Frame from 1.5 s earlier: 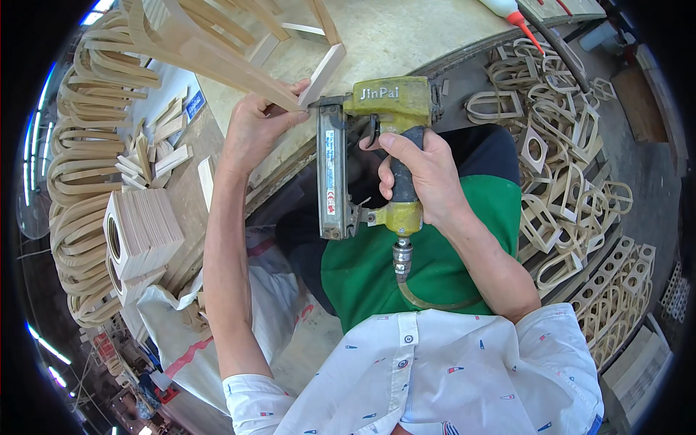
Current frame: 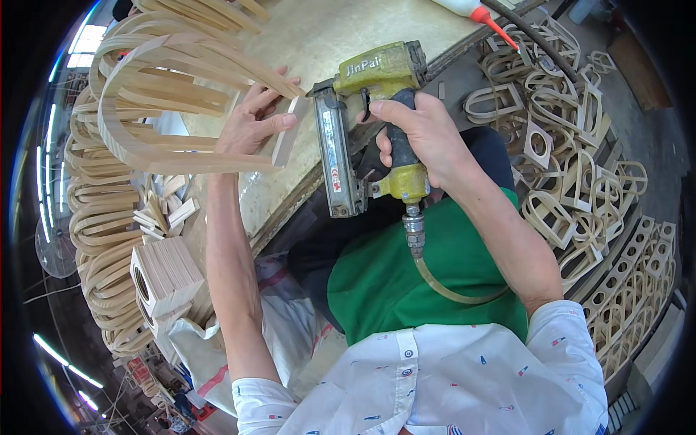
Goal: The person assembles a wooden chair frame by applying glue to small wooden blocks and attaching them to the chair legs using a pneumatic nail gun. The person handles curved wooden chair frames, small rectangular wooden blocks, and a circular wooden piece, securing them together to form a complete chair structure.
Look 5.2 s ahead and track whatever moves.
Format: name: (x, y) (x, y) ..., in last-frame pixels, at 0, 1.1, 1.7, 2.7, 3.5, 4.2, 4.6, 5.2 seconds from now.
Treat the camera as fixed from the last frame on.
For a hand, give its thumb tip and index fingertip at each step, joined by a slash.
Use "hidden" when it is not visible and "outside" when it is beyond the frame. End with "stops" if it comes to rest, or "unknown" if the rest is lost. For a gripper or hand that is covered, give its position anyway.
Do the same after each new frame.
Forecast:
yellow-green pneumatic nail gun: (381, 100) (374, 124) (374, 125) outside (350, 18) stops
curved wooden frame: (185, 103) (213, 102) (214, 104) (213, 94) (204, 108) (200, 117) (200, 117) (212, 117)
small rectangular wooden block: (214, 236) (214, 236) (214, 236) (214, 236) (214, 236) (210, 232) (276, 245) (285, 164)
left hand: (296, 120)/(297, 84) (305, 112)/(305, 76) (304, 113)/(305, 76) (243, 137)/(241, 118) (235, 164)/(225, 160) (225, 237)/(213, 236) (280, 222)/(272, 210) (261, 187)/(261, 164)
right hand: (375, 104)/(366, 109) (389, 133)/(351, 109) (384, 135)/(351, 111) outside (294, 142)/(286, 110) (304, 103)/(297, 85) (298, 217)/(277, 210) (303, 149)/(294, 137)

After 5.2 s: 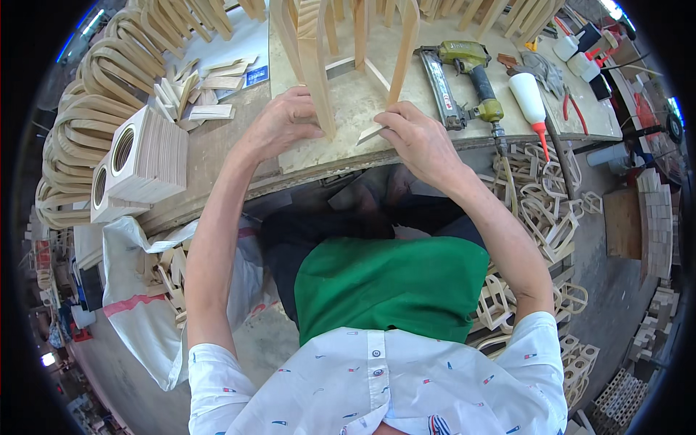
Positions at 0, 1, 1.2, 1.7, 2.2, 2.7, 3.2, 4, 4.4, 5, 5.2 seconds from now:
yellow-green pneumatic nail gun: (463, 71) (463, 71) (463, 71) (463, 71) (463, 75) (474, 129) (403, 175) (401, 175) (399, 176) (439, 167) (452, 149)
curved wooden frame: (343, 54) (333, 46) (336, 47) (334, 49) (334, 47) (333, 54) (332, 54) (332, 53) (332, 56) (328, 41) (323, 40)
small rectangular wooden block: (372, 133) (354, 125) (354, 125) (353, 126) (369, 118) (368, 118) (371, 116) (372, 116) (372, 117) (368, 115) (364, 117)
left hand: (318, 137)/(333, 119) (334, 143)/(345, 117) (334, 142)/(346, 116) (334, 142)/(346, 120) (335, 141)/(343, 121) (338, 141)/(342, 122) (338, 138)/(346, 120) (337, 139)/(348, 119) (337, 138)/(350, 117) (329, 102)/(350, 79) (360, 107)/(378, 76)
right hand: (383, 133)/(383, 120) (370, 123)/(365, 117) (368, 123)/(363, 117) (366, 124)/(362, 118) (463, 69)/(481, 75) (470, 129)/(459, 133) (402, 185)/(392, 179) (400, 185)/(389, 180) (396, 186)/(386, 182) (441, 170)/(428, 169) (453, 151)/(441, 149)

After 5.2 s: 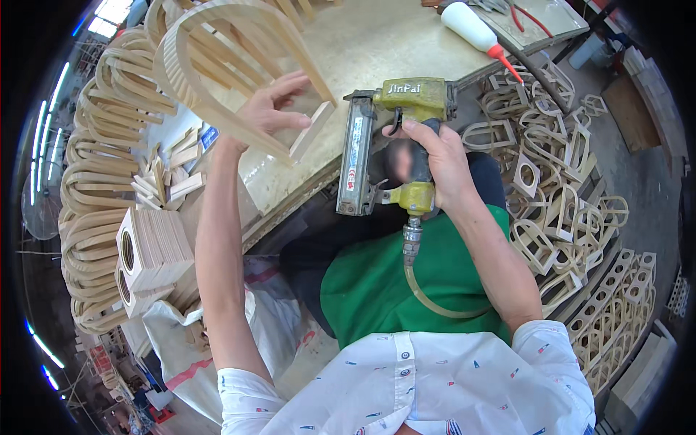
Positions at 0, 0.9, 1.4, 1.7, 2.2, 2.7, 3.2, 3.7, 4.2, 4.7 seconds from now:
yellow-green pneumatic nail gun: (408, 120) (400, 121) (398, 117) (399, 119) (410, 101) (391, 136) (386, 138) (383, 147) stops
curved wooden frame: (239, 82) (236, 84) (235, 80) (238, 79) (243, 78) (267, 90) (268, 90) (269, 97) (268, 93) (266, 90)
left hand: (306, 122)/(311, 83) (321, 125)/(325, 93) (320, 124)/(324, 94) unknown
right hand: (409, 122)/(398, 125) (401, 119)/(390, 124) (400, 118)/(388, 126) (401, 119)/(388, 126) (407, 108)/(396, 111) (427, 150)/(390, 108) (406, 147)/(377, 116) (400, 151)/(373, 123) (397, 154)/(372, 128) (399, 146)/(379, 118)

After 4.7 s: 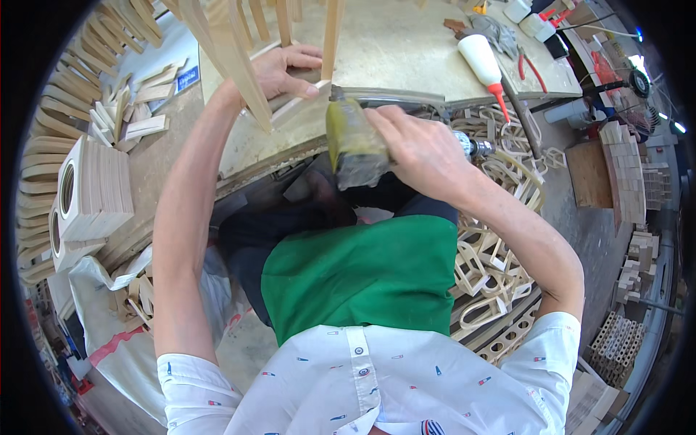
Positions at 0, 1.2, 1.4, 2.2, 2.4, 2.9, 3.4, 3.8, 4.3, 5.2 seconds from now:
yellow-green pneumatic nail gun: (372, 136) (418, 33) stops
curved wooden frame: (266, 46) (259, 31) (269, 38) (305, 4) (277, 16) (251, 10) (269, 22) (310, 19) (335, 23) (343, 36)
left hand: (314, 94)/(328, 69) (169, 24)/(204, 17) (163, 28)/(202, 21) (274, 156)/(252, 146) (257, 145)/(236, 124) (219, 93)/(179, 55) (205, 99)/(193, 71) (228, 72)/(231, 48) (238, 60)/(232, 6) (244, 71)/outside
right hand: (388, 141)/(378, 108) (443, 58)/(444, 52) (459, 97)/(448, 90) (371, 33)/(355, 18) (334, 48)/(324, 40) (339, 70)/(341, 44) (459, 68)/(472, 62) (593, 4)/outside unknown

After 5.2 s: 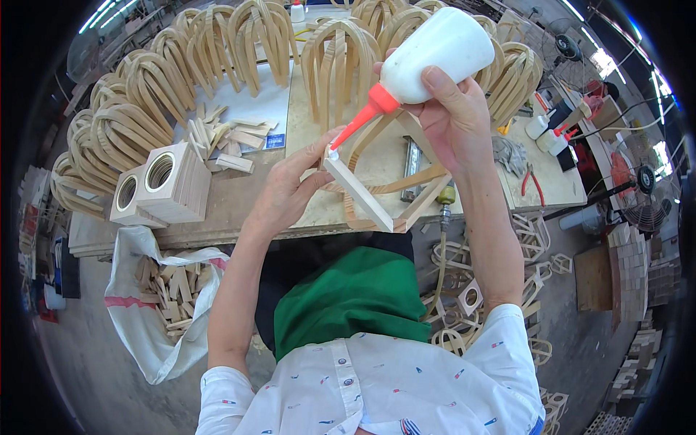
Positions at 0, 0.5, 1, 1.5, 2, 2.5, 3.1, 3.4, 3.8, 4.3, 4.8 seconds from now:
curved wooden frame: (386, 174) (387, 169) (380, 165) (377, 162) (368, 156) (362, 152) stops
white glue bottle with red nozzle: (433, 60) (477, 60) (490, 69) (503, 79) (517, 104) (519, 123) (531, 120) (534, 132) (508, 145) (518, 147) (531, 133)
left hand: (330, 177)/(338, 131) (328, 180)/(336, 133) (324, 179)/(329, 133) (322, 174)/(328, 155) (317, 170)/(322, 152) (315, 165)/(320, 157) (310, 166)/(320, 156) (312, 164)/(319, 151) (314, 164)/(320, 144) (315, 165)/(320, 140) (314, 166)/(319, 149)
right hand: (433, 65)/(412, 44) (476, 61)/(463, 45) (486, 67)/(479, 55) (499, 78)/(492, 66) (518, 104)/(510, 90) (522, 126)/(509, 109) (529, 123)/(527, 108) (541, 135)/(526, 113) (509, 155)/(492, 123) (515, 156)/(507, 125) (530, 138)/(526, 115)

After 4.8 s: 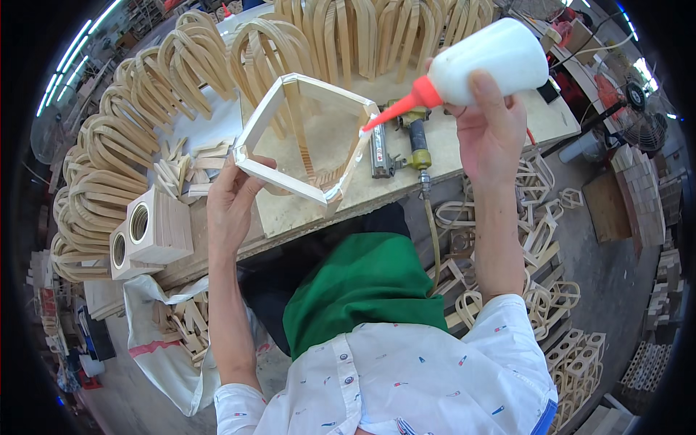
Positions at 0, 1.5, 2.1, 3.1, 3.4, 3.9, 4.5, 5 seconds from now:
curved wooden frame: (307, 141) (318, 143) (292, 136) (305, 130) (304, 129) (291, 137) (295, 165) (294, 162)
white glue bottle with red nozzle: (483, 65) (403, 63) (470, 125) (463, 130) stops
square wooden plate with round hole: (139, 222) (139, 222) (139, 222) (139, 222) (144, 213) (120, 176) (273, 96) (274, 96)
left hand: (262, 175)/(264, 156) (271, 174)/(271, 157) (250, 177)/(252, 163) (163, 200)/(152, 188) (160, 212)/(151, 205) (135, 194)/(130, 172) (261, 142)/(288, 113) (262, 146)/(288, 114)
right hand: (480, 72)/(471, 47) (390, 79)/(392, 47) (463, 136)/(472, 121) (348, 146)/(343, 136) (346, 144)/(340, 135) (332, 149)/(334, 140) (321, 149)/(330, 144) (319, 148)/(327, 140)

